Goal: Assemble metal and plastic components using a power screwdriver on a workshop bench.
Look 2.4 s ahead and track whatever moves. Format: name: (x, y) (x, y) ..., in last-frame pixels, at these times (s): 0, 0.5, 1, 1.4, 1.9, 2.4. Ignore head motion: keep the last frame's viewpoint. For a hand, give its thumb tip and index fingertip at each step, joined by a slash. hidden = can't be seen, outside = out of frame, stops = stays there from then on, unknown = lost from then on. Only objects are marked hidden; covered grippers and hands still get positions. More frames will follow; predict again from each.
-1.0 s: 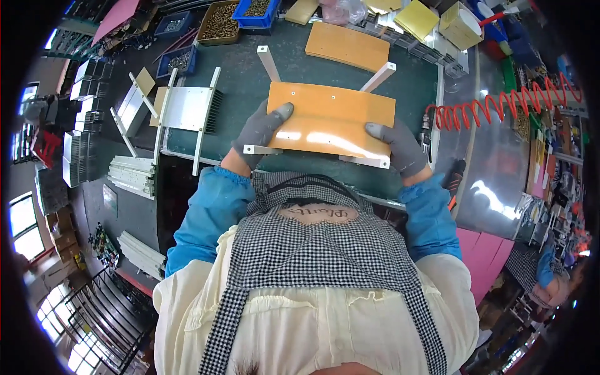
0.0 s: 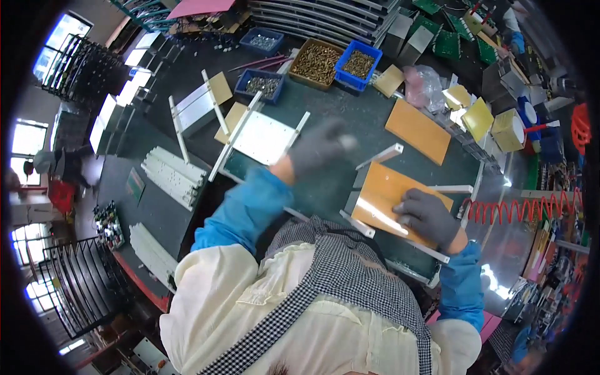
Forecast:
small silver screws: hidden hidden hidden (250, 87) (257, 87) (407, 192)
left hand: (348, 141)/(339, 122) (272, 93)/(267, 86) (255, 78)/(259, 76) (241, 80)/(253, 76) (250, 80)/(261, 76) (410, 184)/(408, 188)

